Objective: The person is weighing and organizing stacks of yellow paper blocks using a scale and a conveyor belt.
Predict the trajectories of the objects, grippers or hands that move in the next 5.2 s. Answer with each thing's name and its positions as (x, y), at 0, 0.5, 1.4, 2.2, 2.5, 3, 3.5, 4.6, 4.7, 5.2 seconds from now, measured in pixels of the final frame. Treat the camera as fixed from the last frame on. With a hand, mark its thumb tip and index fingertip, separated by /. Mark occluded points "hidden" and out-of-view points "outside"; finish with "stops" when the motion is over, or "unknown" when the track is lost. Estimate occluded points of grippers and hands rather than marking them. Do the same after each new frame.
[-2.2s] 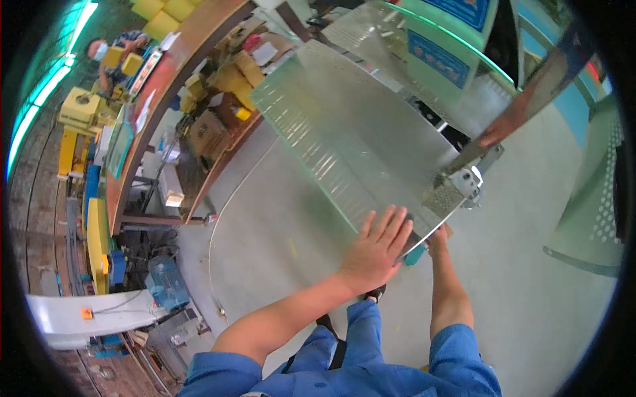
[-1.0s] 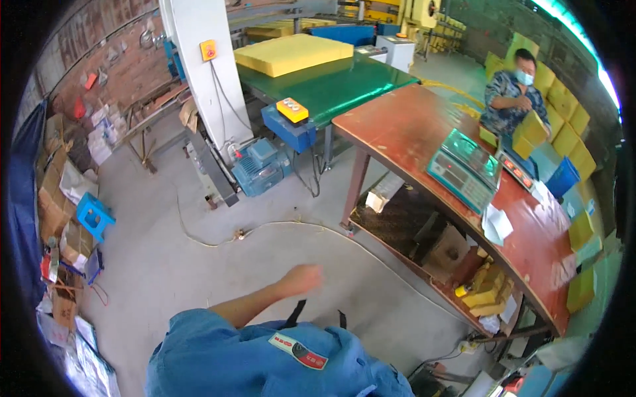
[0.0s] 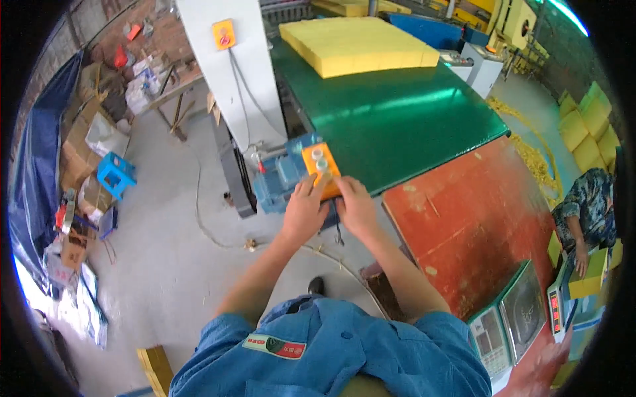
left hand: (325, 201)/(324, 179) (324, 197)/(326, 177) (325, 197)/(329, 179) (326, 197)/(327, 180) (326, 197)/(329, 180) (322, 196)/(327, 179) (321, 198)/(327, 180) (330, 197)/(335, 181) (331, 196)/(335, 180) (333, 183)/(336, 173)
right hand: (341, 199)/(338, 177) (335, 203)/(334, 179) (336, 204)/(335, 177) (335, 204)/(334, 180) (336, 205)/(336, 180) (331, 205)/(333, 179) (332, 207)/(332, 180) (270, 241)/(271, 229) (224, 252)/(220, 238) unknown

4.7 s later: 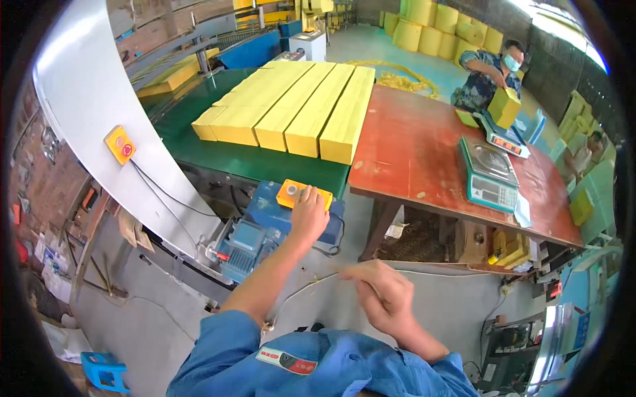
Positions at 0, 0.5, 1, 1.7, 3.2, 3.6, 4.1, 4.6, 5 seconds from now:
stack of yellow paper: (339, 143) (339, 143) (339, 143) (339, 143) (339, 143) (339, 143) (460, 161) (457, 165) (471, 174)
left hand: (325, 212)/(319, 198) (317, 203)/(315, 194) (316, 207)/(314, 196) (312, 214)/(314, 197) (294, 213)/(301, 199) (433, 167)/(436, 155) (455, 159)/(453, 151) (453, 162)/(451, 155) (460, 174)/(458, 166)

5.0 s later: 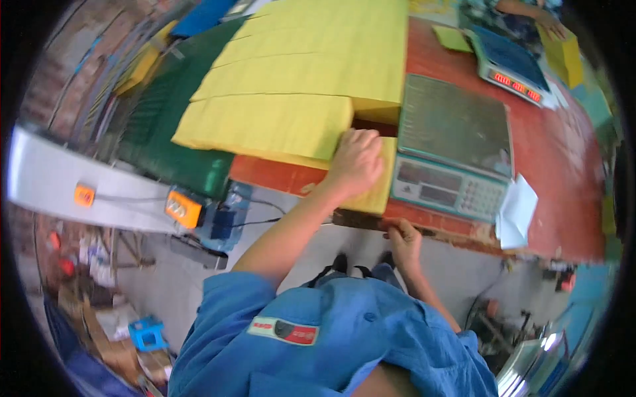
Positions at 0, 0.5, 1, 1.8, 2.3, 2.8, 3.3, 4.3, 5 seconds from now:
stack of yellow paper: (370, 176) (361, 206) (480, 150) (471, 116) (501, 126) stops
stack of yellow paper: (378, 84) (378, 84) (378, 84) (378, 84) (378, 84) (378, 84) (383, 93) (392, 172) (381, 186)
teal digital scale with steel pan: (453, 149) (453, 149) (453, 149) (453, 149) (448, 159) (474, 164) stops
pile of white paper slips: (516, 212) (516, 212) (516, 212) (516, 212) (520, 203) (540, 213) stops
left hand: (380, 158)/(380, 143) (359, 191)/(356, 162) (432, 144)/(440, 133) (452, 103)/(451, 83) (383, 118)/(395, 121) (436, 135)/(427, 129) (389, 72)/(383, 66) (392, 142)/(393, 114) (374, 227)/(387, 218)
right hand: (392, 227)/(385, 221) (382, 228)/(368, 218) (497, 194)/(506, 160) (476, 132)/(476, 109) (506, 217)/(515, 200) (518, 224)/(526, 206) (496, 195)/(496, 183) (409, 129)/(406, 112) (374, 168)/(388, 160)

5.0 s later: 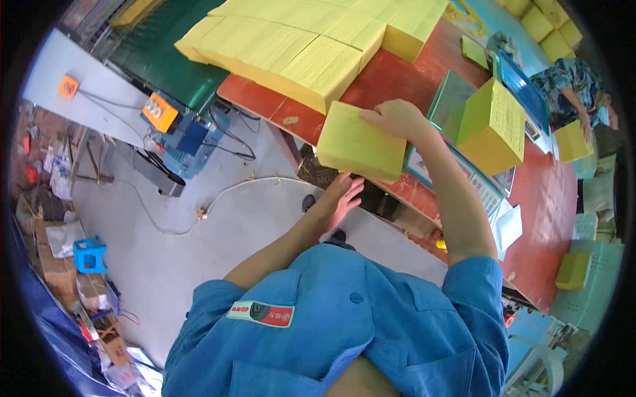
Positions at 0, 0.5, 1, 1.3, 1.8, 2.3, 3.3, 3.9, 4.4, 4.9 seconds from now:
stack of yellow paper: (362, 142) (355, 151) (334, 161) (331, 150) (348, 144) (346, 149) (379, 139) (363, 130) (370, 123) (369, 122)
left hand: (344, 178)/(357, 177) (328, 153)/(346, 151) (323, 170)/(335, 164) (318, 162)/(334, 157) (330, 158)/(334, 153) (322, 158)/(335, 156) (347, 139)/(344, 118) (335, 124)/(346, 116) (352, 112)/(345, 97) (354, 125)/(345, 93)
right hand: (363, 119)/(377, 121) (377, 135)/(382, 148) (370, 116)/(367, 107) (366, 128)/(371, 127) (364, 129)/(372, 129) (376, 147)/(380, 147) (404, 150)/(405, 133) (380, 135)/(393, 120) (383, 154)/(408, 132) (393, 162)/(404, 134)

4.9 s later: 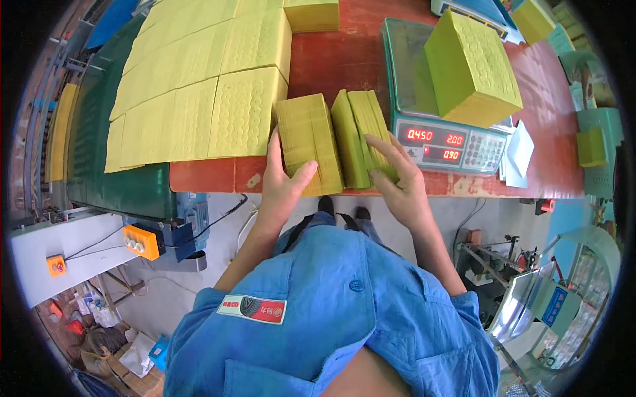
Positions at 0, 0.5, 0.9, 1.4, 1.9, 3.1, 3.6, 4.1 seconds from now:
stack of yellow paper: (328, 143) (324, 143) (327, 141) (328, 143) (334, 156) (518, 73) (494, 30) (490, 30)
left hand: (315, 164)/(284, 127) (314, 166)/(285, 128) (323, 165)/(297, 125) (296, 157)/(294, 131) (307, 181)/(311, 161) (514, 60)/(488, 48) (494, 8)/(465, 12) (463, 9)/(445, 16)
right hand: (378, 176)/(374, 140) (360, 171)/(361, 134) (364, 161)/(364, 121) (358, 155)/(370, 118) (352, 161)/(365, 134) (546, 110)/(521, 79) (523, 49)/(504, 36) (521, 60)/(503, 44)

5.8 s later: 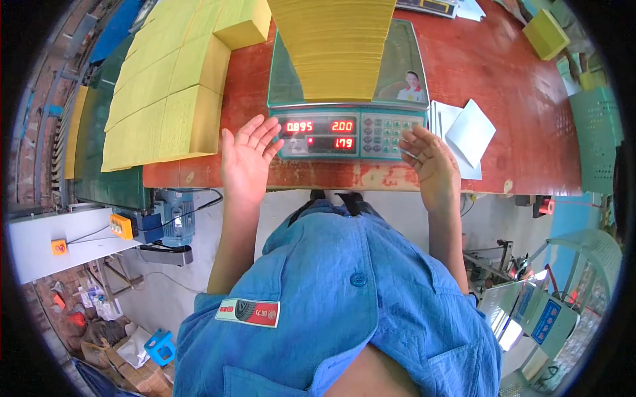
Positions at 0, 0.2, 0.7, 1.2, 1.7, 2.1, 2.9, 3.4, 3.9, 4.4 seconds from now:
stack of yellow paper: (336, 65) (336, 65) (332, 65) (341, 118) (347, 119) (515, 141) (581, 142) (582, 127) (579, 106) (590, 95)
stack of yellow paper: (333, 14) (333, 14) (343, 1) (380, 39) (345, 33) (507, 55) (586, 117) (587, 104) (590, 91) (597, 84)
left hand: (224, 132)/(260, 117) (227, 120)/(264, 108) (294, 33)/(308, 30) (308, 63)/(329, 63) (311, 16)/(333, 25) (495, 34)/(494, 49) (576, 124)/(586, 102) (563, 118)/(582, 115) (574, 97)/(590, 97) (582, 142)/(585, 135)
right hand: (435, 141)/(417, 129) (434, 136)/(417, 125) (391, 51)/(380, 40) (414, 110)/(407, 92) (388, 115)/(368, 107) (499, 132)/(481, 119) (557, 150)/(560, 148) (546, 127)/(566, 134) (561, 109)/(575, 118) (548, 142)/(548, 138)

